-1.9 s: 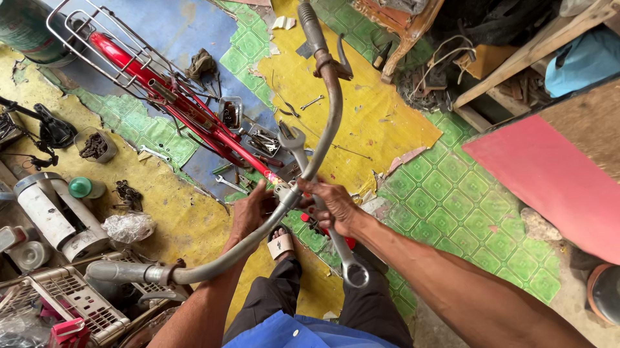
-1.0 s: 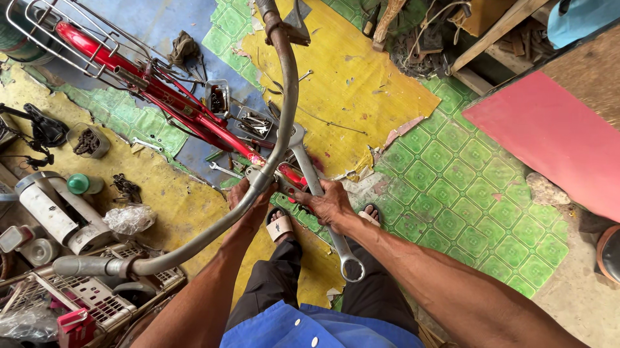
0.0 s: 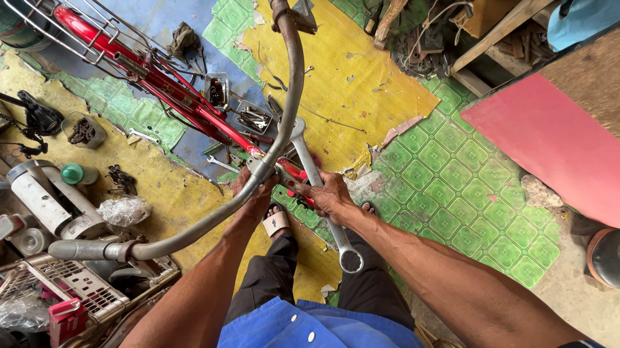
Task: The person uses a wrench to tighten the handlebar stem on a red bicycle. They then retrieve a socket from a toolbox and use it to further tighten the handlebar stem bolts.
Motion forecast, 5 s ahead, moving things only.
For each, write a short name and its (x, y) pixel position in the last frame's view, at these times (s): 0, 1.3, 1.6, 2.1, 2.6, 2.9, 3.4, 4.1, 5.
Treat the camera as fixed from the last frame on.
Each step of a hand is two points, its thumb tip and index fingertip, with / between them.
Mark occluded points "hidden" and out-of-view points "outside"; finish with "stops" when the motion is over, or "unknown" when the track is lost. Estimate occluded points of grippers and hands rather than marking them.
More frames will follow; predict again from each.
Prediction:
large silver combination wrench: (322, 193) (322, 192) (322, 192) (324, 191) (373, 185) (386, 184) (374, 150) (356, 119) (331, 103)
left hand: (279, 177)/(269, 175) (280, 175)/(270, 174) (285, 176)/(275, 173) (278, 162)/(275, 164) (275, 161)/(273, 175) (282, 164)/(275, 168) (280, 163)/(267, 168) (275, 160)/(260, 161) (270, 163)/(257, 159)
right hand: (295, 188)/(303, 181) (297, 188)/(306, 186) (297, 186)/(308, 187) (299, 187)/(309, 186) (346, 182)/(357, 189) (356, 176)/(365, 182) (352, 161)/(357, 148) (343, 136)/(341, 126) (320, 125)/(314, 115)

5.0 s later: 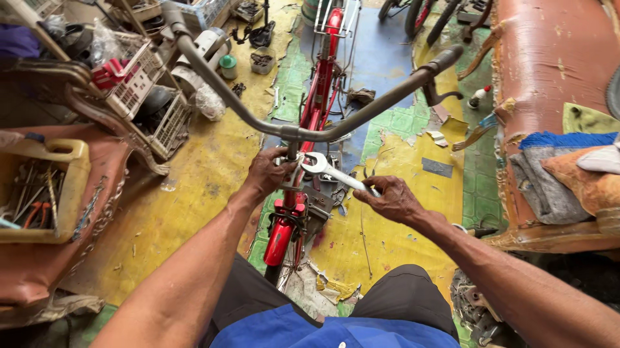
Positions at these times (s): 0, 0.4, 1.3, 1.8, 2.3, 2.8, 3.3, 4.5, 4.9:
large silver combination wrench: (380, 195) (384, 188) (389, 184) (388, 194) (390, 189) (384, 183) (385, 179) (384, 174) (397, 186)
red bicycle: (306, 145) (305, 144) (306, 133) stops
right hand: (355, 193)/(361, 187) (360, 187)/(368, 181) (364, 184)/(371, 180) (363, 195)/(370, 191) (364, 190)/(369, 186) (359, 185)/(366, 179) (359, 180)/(366, 174) (359, 181)/(364, 172) (371, 189)/(378, 183)

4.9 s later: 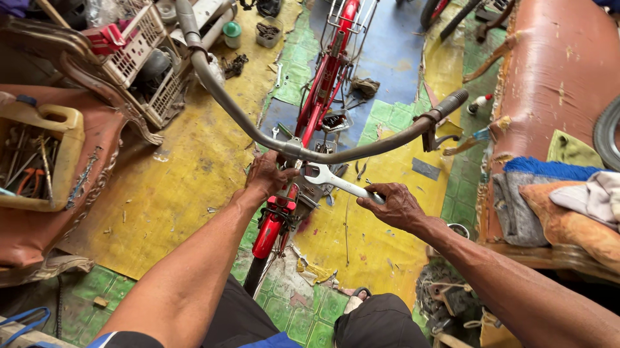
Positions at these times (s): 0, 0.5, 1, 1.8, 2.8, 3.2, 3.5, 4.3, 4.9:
large silver combination wrench: (384, 201) (384, 207) (387, 207) (387, 213) (387, 217) (402, 216) (389, 228) (410, 240) (376, 225)
red bicycle: (305, 138) (304, 137) (306, 136) (306, 137) (307, 164) (312, 167) (305, 163) (310, 169) (317, 170)
left hand: (300, 172)/(290, 157) (301, 175)/(294, 160) (301, 172)/(290, 159) (295, 174)/(290, 165) (296, 176)/(287, 156) (300, 187)/(270, 154) (286, 197)/(273, 166) (286, 196)/(260, 164) (301, 178)/(273, 159)
right hand: (360, 202)/(367, 194) (359, 207)/(366, 200) (360, 207)/(369, 199) (361, 211)/(370, 204) (364, 216)/(369, 208) (378, 219)/(382, 210) (365, 225)/(373, 219) (385, 237)/(395, 230) (357, 225)/(366, 222)

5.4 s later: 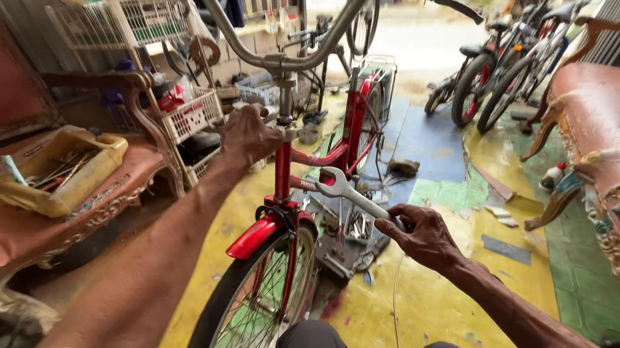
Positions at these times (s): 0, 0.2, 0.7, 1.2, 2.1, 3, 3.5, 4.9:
large silver combination wrench: (399, 225) (406, 217) (402, 228) (380, 196) (259, 145) (232, 185) (236, 177) (210, 292)
red bicycle: (320, 162) (322, 170) (317, 165) (314, 151) (314, 151) (306, 159) stops
left hand: (287, 134)/(265, 124) (288, 125)/(273, 122) (278, 127)/(274, 129) (291, 141)/(267, 112) (214, 79)/(239, 99) (262, 114)/(255, 130) (267, 122)/(270, 129) (223, 265)/(225, 284)
right hand: (379, 224)/(385, 221) (384, 220)/(389, 213) (383, 230)/(387, 226) (365, 201)/(371, 204) (269, 161)/(275, 163) (289, 123)/(285, 119) (293, 125)/(289, 124) (294, 124)/(286, 118)

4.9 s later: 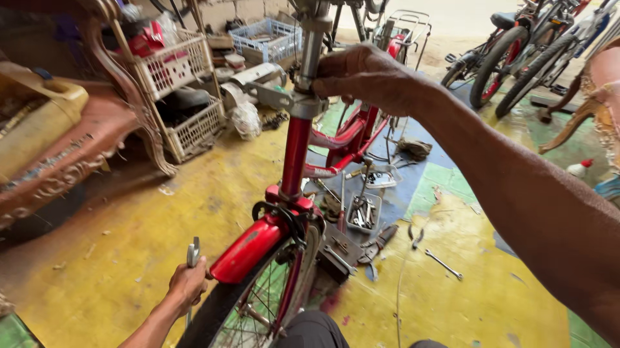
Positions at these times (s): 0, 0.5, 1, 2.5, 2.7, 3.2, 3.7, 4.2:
large silver combination wrench: (191, 285) (195, 312) (88, 312) (513, 317) (444, 313) (407, 312) (383, 313) (383, 313)
left hand: (207, 253)/(209, 275) (219, 280)/(217, 305) (117, 208)/(121, 236) (316, 96)/(266, 90) (321, 83)/(287, 65) (288, 73)/(294, 77) (291, 73)/(292, 83) (294, 78)/(294, 87)
right hand: (315, 92)/(302, 80) (319, 88)/(309, 79) (339, 75)/(333, 57) (386, 264)/(388, 272) (383, 282)/(386, 290) (371, 302)/(369, 307) (353, 316)/(366, 323) (316, 89)/(310, 68)

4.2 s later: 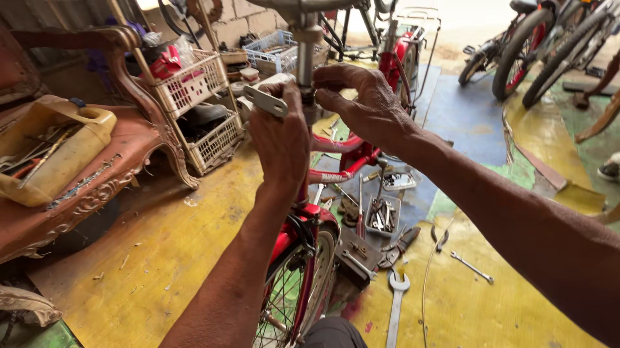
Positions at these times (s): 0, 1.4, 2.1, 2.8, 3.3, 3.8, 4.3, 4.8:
left hand: (294, 87)/(295, 96) (294, 88)/(292, 96) (296, 77)/(271, 89) (282, 76)/(272, 85) (281, 79)/(268, 87) (282, 76)/(269, 85) stops
right hand: (316, 96)/(311, 76) (313, 95)/(309, 83) (301, 97)/(311, 88) (305, 101)/(311, 92) (302, 98)/(315, 94) (313, 85)/(309, 73) (303, 96)/(315, 93) (308, 96)/(303, 87)

